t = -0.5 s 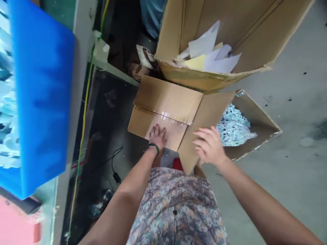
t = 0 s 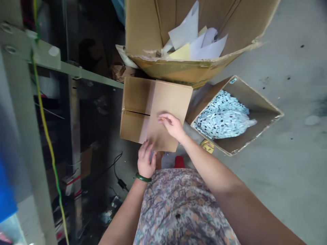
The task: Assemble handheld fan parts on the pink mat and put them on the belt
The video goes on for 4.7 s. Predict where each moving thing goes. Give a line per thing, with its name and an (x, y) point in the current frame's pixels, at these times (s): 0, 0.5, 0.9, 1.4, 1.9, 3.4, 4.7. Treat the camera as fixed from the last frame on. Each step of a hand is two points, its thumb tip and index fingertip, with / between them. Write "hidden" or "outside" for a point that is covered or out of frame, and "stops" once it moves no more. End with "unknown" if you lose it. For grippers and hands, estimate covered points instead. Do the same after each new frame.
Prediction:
small open cardboard box of light blue parts: (232, 116) (232, 116) (232, 116) (232, 116) (232, 116) (233, 116) (229, 212)
brown cardboard box with flaps: (155, 114) (156, 116) (153, 120) (150, 125) (143, 134) hidden (101, 144)
left hand: (156, 153)/(154, 145) (146, 122)/(150, 117) (144, 127)/(147, 123) (136, 139)/(141, 139) (122, 172)/(129, 168) unknown
right hand: (164, 119)/(160, 119) (197, 137)/(191, 131) (152, 113)/(143, 111) (177, 130)/(179, 126) (148, 121)/(144, 124) (228, 132)/(232, 126) outside

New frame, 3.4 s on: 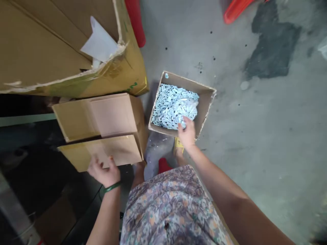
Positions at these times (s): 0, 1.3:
small open cardboard box of light blue parts: (181, 107) outside
right hand: (178, 124)/(181, 117) outside/(224, 236)

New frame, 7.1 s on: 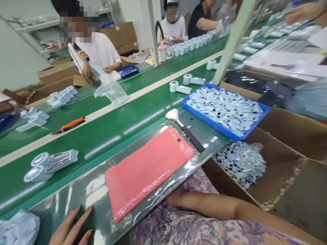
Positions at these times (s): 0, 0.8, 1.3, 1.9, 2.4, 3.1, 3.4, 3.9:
light blue handheld fan body: (50, 169) (50, 169) (71, 158) (150, 164) (140, 171) (143, 172) (149, 184) (146, 181)
light blue fan handle cover: hidden hidden hidden (162, 148) (146, 166) (149, 168) (152, 182) (149, 178)

